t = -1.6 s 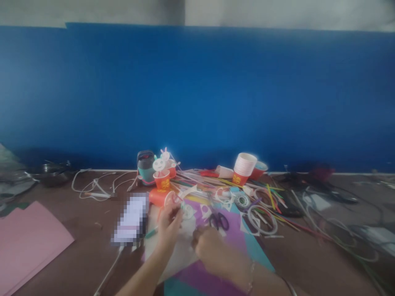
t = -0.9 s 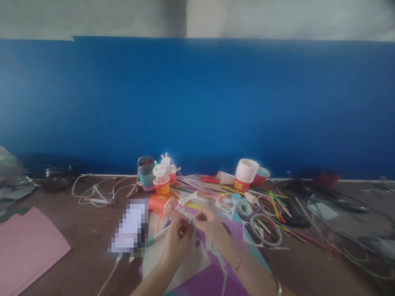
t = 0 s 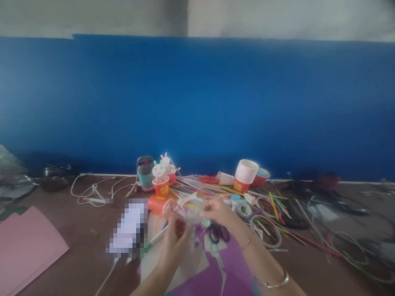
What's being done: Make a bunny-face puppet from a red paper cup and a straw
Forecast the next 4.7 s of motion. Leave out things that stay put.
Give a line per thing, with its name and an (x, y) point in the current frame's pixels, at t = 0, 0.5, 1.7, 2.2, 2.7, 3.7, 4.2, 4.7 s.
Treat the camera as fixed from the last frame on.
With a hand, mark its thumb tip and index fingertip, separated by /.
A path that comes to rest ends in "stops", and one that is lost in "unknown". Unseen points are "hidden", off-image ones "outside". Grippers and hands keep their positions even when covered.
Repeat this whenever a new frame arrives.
white paper bunny face: (192, 220) (188, 220) (184, 224) (190, 234) (192, 245) (189, 252) stops
blue and white glue tube: hidden hidden hidden hidden hidden (220, 192) (206, 200) (205, 200)
left hand: (192, 224)/(186, 226) (189, 222)/(186, 225) (184, 225)/(179, 218) (189, 235)/(188, 232) (187, 236)/(189, 224) (194, 219)/(196, 219) (189, 197)/(182, 205) unknown

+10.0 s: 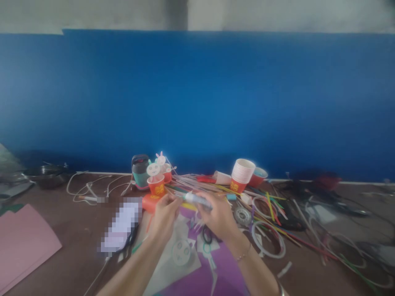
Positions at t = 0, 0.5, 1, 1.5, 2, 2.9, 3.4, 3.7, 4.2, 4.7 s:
white paper bunny face: (181, 252) (181, 252) (181, 252) (181, 252) (184, 249) (202, 230) (202, 230) (201, 227) stops
blue and white glue tube: (197, 200) (227, 185) (229, 204) (230, 207) stops
small green and white paper ear: (182, 197) (188, 202) (194, 207) (196, 213) (199, 208) (196, 211) (197, 211) (196, 212) (195, 210) (194, 208)
right hand: (198, 202)/(194, 195) (226, 187)/(223, 179) (229, 206)/(231, 206) (202, 217)/(198, 211) (200, 211)/(200, 211) (198, 213)/(195, 212) (197, 213)/(193, 212) (199, 214)/(194, 208) (201, 214)/(198, 214) (200, 214)/(197, 214)

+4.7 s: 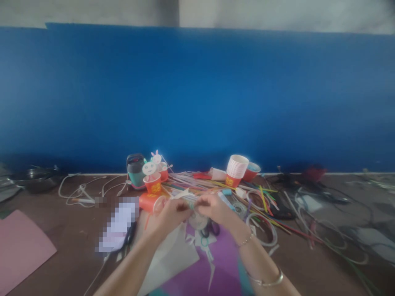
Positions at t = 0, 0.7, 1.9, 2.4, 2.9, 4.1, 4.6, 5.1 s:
white paper bunny face: (198, 220) (197, 217) (197, 212) (194, 210) (178, 194) (185, 214) (184, 220) (184, 220)
small green and white paper ear: (191, 204) (192, 202) (192, 199) (188, 199) (171, 186) hidden hidden hidden
left hand: (190, 212)/(188, 217) (191, 210)/(188, 215) (192, 202)/(184, 214) (191, 203)/(184, 212) (179, 192)/(177, 198) (187, 215)/(189, 210) (193, 205)/(190, 213) (190, 200)/(186, 206)
right hand: (198, 210)/(194, 210) (196, 206)/(194, 206) (197, 203)/(196, 204) (196, 205)/(197, 205) (199, 195)/(195, 198) (199, 201)/(197, 202) (213, 193)/(210, 196) (211, 226)/(207, 215)

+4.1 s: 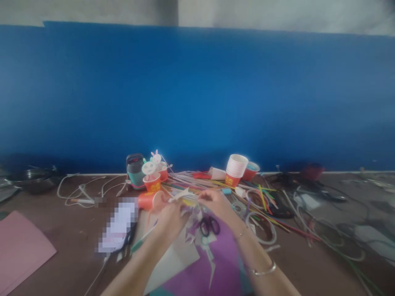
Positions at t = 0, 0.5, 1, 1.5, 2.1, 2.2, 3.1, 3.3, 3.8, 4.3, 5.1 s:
black-handled scissors: (207, 222) (207, 222) (205, 220) (203, 205) (189, 201) (188, 201) stops
small green and white paper ear: hidden (189, 201) (187, 197) (183, 192) (177, 188) (177, 188) (179, 190) stops
left hand: (187, 215)/(188, 210) (193, 204)/(190, 212) (190, 199)/(186, 206) (185, 193)/(181, 197) (179, 189)/(175, 193) (178, 190)/(176, 193) (180, 190)/(177, 194) (180, 190)/(177, 194) (180, 190)/(177, 193) (180, 190)/(177, 193) (182, 193)/(178, 195)
right hand: (199, 201)/(197, 202) (213, 193)/(210, 196) (211, 225)/(206, 214) (207, 214)/(201, 203) (185, 212)/(189, 208) (185, 210)/(189, 208) (185, 204)/(187, 209) (184, 204)/(187, 208) (182, 209)/(189, 210) (181, 212)/(189, 210) (180, 213)/(188, 211)

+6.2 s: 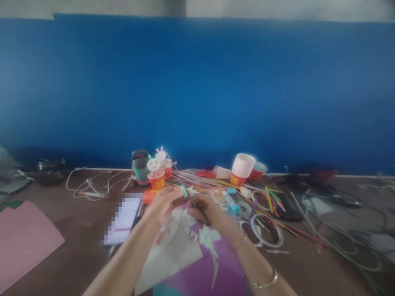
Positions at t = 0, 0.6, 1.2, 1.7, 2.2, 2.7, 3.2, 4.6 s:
black-handled scissors: (194, 203) (209, 206) (209, 219) (211, 229) stops
blue and white glue tube: (231, 201) (231, 201) (231, 201) (230, 197) (230, 193) (201, 195) (197, 198) (197, 197)
right hand: (186, 211)/(194, 210) (205, 213)/(209, 209) (215, 225)/(213, 214) (217, 208)/(216, 208) (234, 195)/(232, 196) (200, 198)/(197, 190) (196, 202)/(194, 195) (200, 203)/(195, 196)

